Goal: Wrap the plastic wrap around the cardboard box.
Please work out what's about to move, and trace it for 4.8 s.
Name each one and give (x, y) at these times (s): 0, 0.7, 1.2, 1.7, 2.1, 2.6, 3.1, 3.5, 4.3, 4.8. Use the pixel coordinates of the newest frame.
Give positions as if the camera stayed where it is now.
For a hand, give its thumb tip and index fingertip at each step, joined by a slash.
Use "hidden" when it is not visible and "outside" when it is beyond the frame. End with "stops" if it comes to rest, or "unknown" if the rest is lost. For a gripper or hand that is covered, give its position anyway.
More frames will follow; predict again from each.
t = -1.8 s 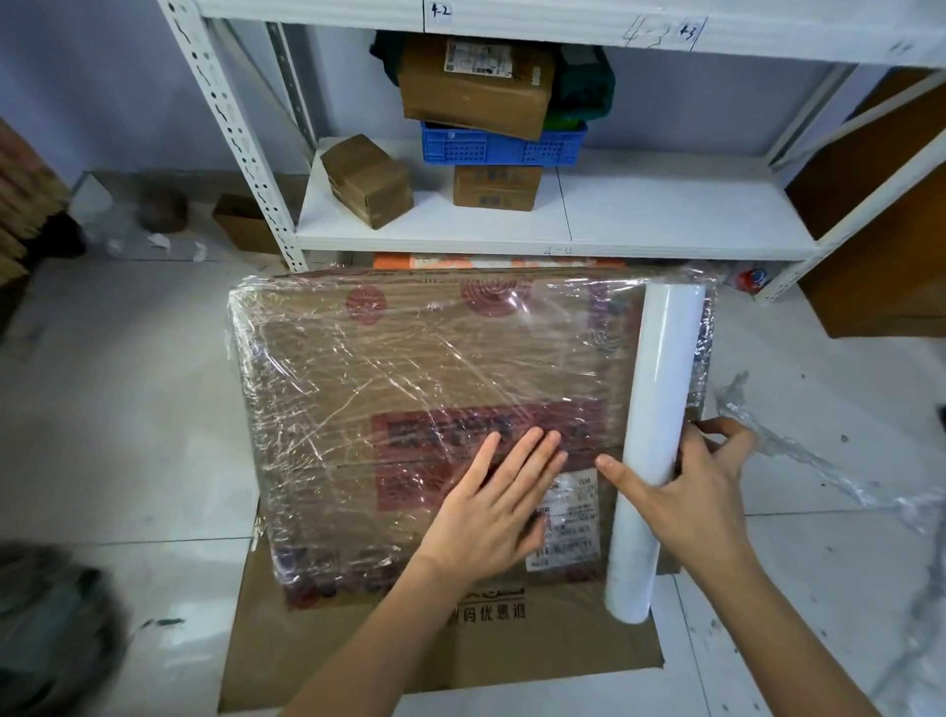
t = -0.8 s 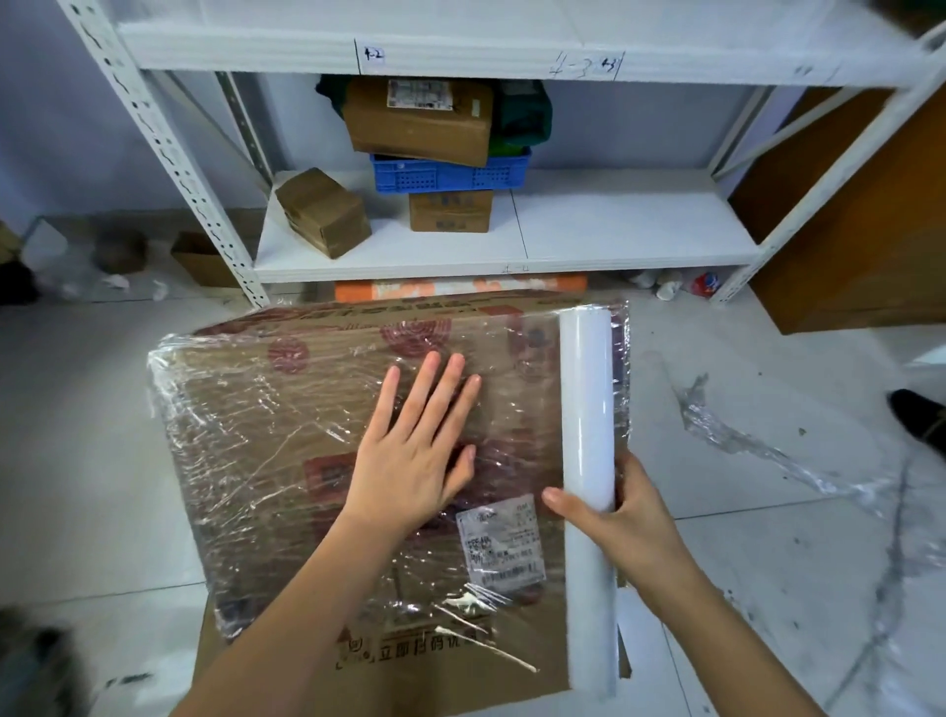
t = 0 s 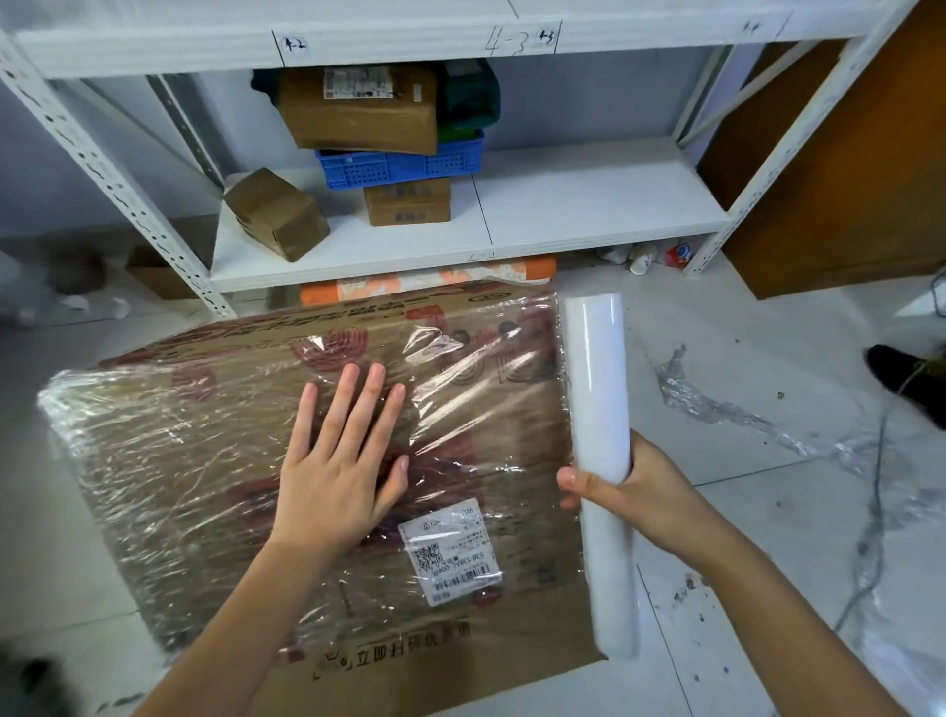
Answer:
large printed cardboard box: (325, 466) (330, 462) (333, 458) (365, 434) (369, 445) (359, 459) (400, 456) (450, 460) (426, 562) (445, 587)
white roll of plastic wrap: (603, 473) (592, 433) (591, 435) (587, 431) (582, 414) (589, 434) (605, 429) (615, 475) (608, 540) (583, 538)
left hand: (404, 445)/(393, 377) (408, 442)/(396, 376) (514, 447)/(519, 377) (519, 384)/(484, 318) (564, 438)/(550, 379) (565, 367)/(508, 307) (562, 351)/(505, 331) (594, 418)/(533, 378) (619, 625)/(576, 604) (621, 673)/(577, 661)
right hand: (555, 475)/(569, 455) (585, 435)/(569, 410) (579, 437)/(565, 405) (576, 445)/(559, 408) (580, 430)/(556, 403) (573, 461)/(564, 434) (589, 461)/(565, 425) (628, 520)/(580, 479) (637, 581)/(589, 541) (587, 588)/(571, 549)

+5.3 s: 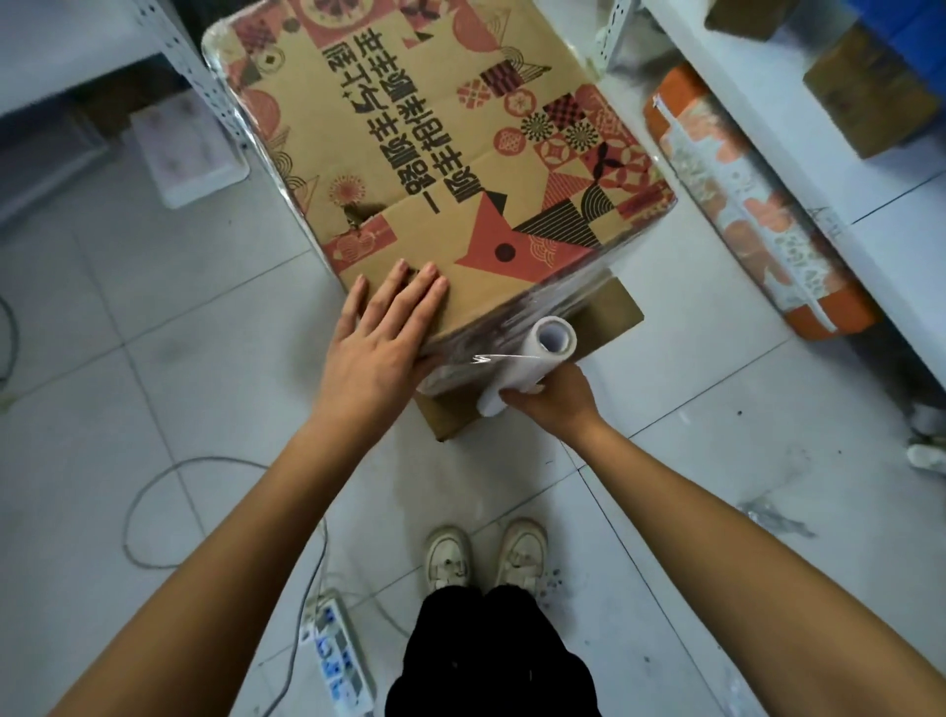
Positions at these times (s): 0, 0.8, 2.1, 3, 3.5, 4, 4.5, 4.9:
large printed cardboard box: (440, 177) (426, 160) (451, 153) (440, 137) (444, 141) (448, 139) (455, 132) (457, 134)
white roll of plastic wrap: (528, 364) (533, 346) (579, 314) (610, 349) (617, 307) (609, 287) (627, 296) (640, 297)
left hand: (441, 349)/(434, 276) (444, 352)/(439, 280) (432, 366)/(440, 278) (436, 354)/(443, 279) (430, 365)/(440, 278) (432, 363)/(443, 279) (503, 319)/(483, 229) (497, 323)/(476, 244)
right hand: (501, 390)/(526, 350) (523, 374)/(539, 349) (568, 336)/(568, 291) (600, 364)/(602, 324) (613, 328)/(612, 291) (613, 272)/(629, 247) (619, 299)/(651, 271) (626, 306)/(650, 261)

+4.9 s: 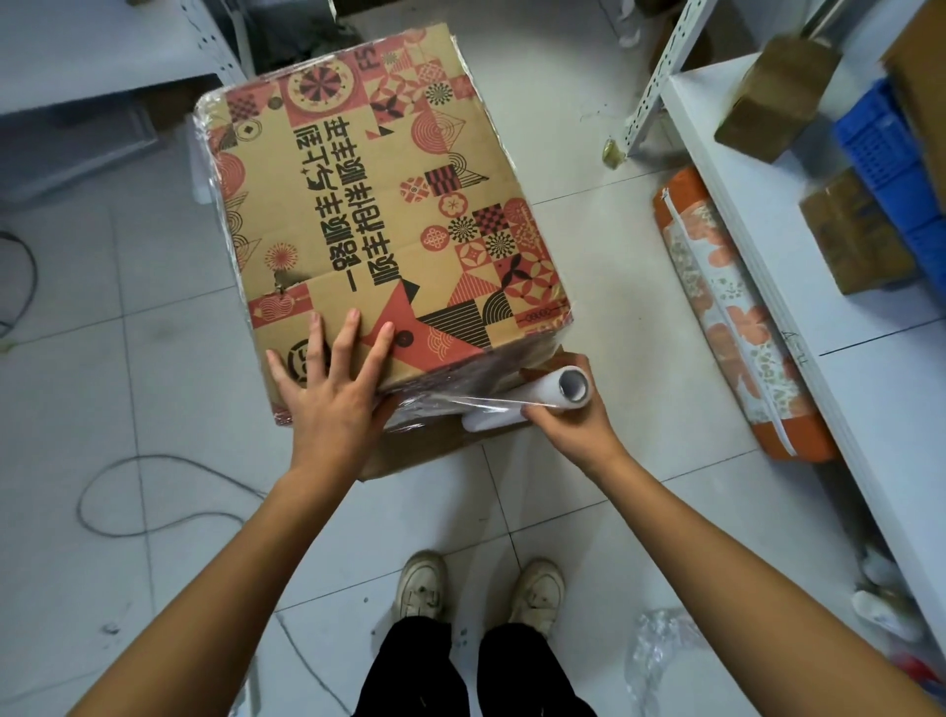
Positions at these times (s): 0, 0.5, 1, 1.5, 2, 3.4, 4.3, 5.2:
white roll of plastic wrap: (532, 401) (560, 402) (577, 370) (577, 348) (587, 338) (591, 287) (589, 296) (586, 295)
left hand: (396, 395)/(383, 322) (399, 391)/(385, 320) (393, 402)/(389, 323) (391, 404)/(390, 321) (396, 396)/(387, 321) (445, 385)/(403, 316) (529, 356)/(510, 279) (539, 344)/(519, 269)
right hand: (520, 405)/(546, 370) (541, 421)/(548, 382) (564, 384)/(575, 361) (563, 365)/(577, 327) (562, 337)/(590, 302) (585, 321)/(563, 287) (590, 325)/(575, 295) (577, 325)/(565, 292)

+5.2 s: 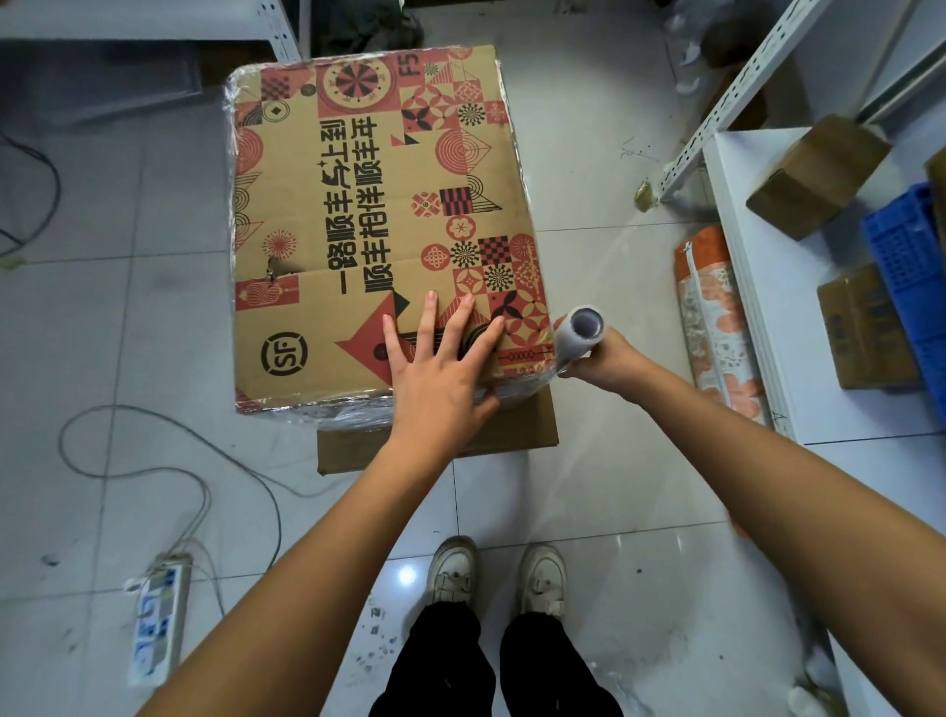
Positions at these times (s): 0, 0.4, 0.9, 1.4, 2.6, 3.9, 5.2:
large printed cardboard box: (384, 234) (388, 234) (398, 225) (398, 223) (397, 215) (406, 221) (345, 214)
white roll of plastic wrap: (569, 343) (589, 346) (563, 347) (598, 340) (554, 290) (586, 279) (546, 263)
left hand: (506, 385)/(501, 307) (502, 373)/(508, 304) (537, 381)/(501, 311) (565, 383)/(523, 294) (563, 337)/(526, 313) (577, 339)/(542, 306) (489, 341)/(431, 282)
right hand: (555, 371)/(550, 335) (569, 357)/(582, 321) (576, 355)/(554, 324) (608, 354)/(594, 325) (570, 292)/(539, 272) (594, 295)/(572, 269) (529, 267)/(506, 228)

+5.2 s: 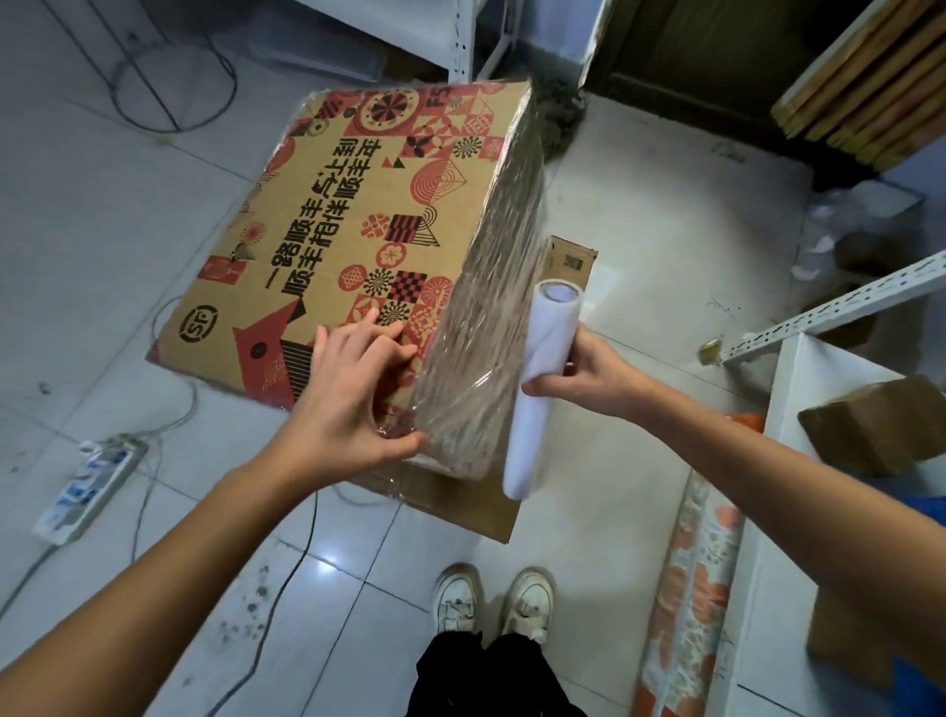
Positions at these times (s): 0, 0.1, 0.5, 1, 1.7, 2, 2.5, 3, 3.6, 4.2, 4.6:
large printed cardboard box: (370, 273) (355, 261) (282, 253) (329, 294) (381, 259) (374, 257) (365, 264) (367, 268) (365, 272) (354, 268) (352, 267)
white roll of plastic wrap: (538, 387) (514, 377) (403, 346) (381, 371) (366, 360) (367, 353) (376, 363) (387, 364) (403, 372) (398, 369) (410, 373)
left hand: (433, 439)/(416, 360) (396, 422)/(378, 344) (248, 380)/(245, 295) (213, 372)/(235, 287) (242, 313)/(111, 284) (248, 311)/(141, 283) (266, 319)/(157, 293) (263, 322)/(161, 295) (273, 327)/(176, 299) (265, 323)/(157, 293) (274, 328)/(160, 297)
right hand: (518, 386)/(522, 338) (489, 370)/(496, 310) (362, 311)/(367, 237) (336, 326)/(343, 264) (338, 374)/(340, 312) (341, 360)/(347, 315) (352, 423)/(379, 362) (383, 455)/(389, 415) (407, 468)/(390, 418) (383, 476)/(388, 427) (390, 479)/(395, 432)

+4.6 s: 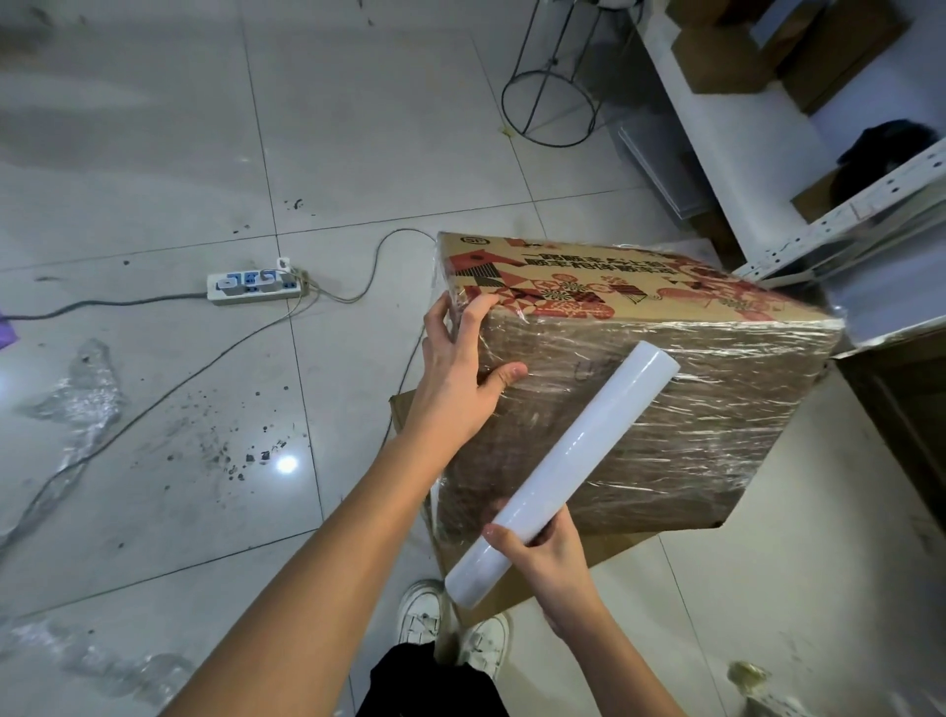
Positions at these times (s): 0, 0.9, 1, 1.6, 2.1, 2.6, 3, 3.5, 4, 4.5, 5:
white roll of plastic wrap: (562, 473) (559, 448) (560, 448) (563, 462) (559, 455) (561, 465) (544, 468) (609, 473) (643, 464) (665, 453) (720, 473)
left hand: (522, 362)/(493, 288) (522, 339)/(494, 270) (524, 341)/(493, 271) (524, 347)/(495, 276) (522, 349)/(493, 277) (523, 348)/(494, 276) (521, 341)/(490, 269) (519, 345)/(489, 271) (521, 335)/(489, 264) (506, 308)/(489, 259) (503, 314)/(487, 269)
right hand: (480, 528)/(506, 496) (535, 466)/(564, 443) (533, 466)/(566, 444) (542, 463)/(567, 448) (537, 457)/(563, 427) (555, 464)/(555, 439) (492, 467)/(524, 456) (549, 496)/(587, 454) (590, 498)/(606, 461) (637, 490)/(644, 461) (662, 475)/(685, 456)

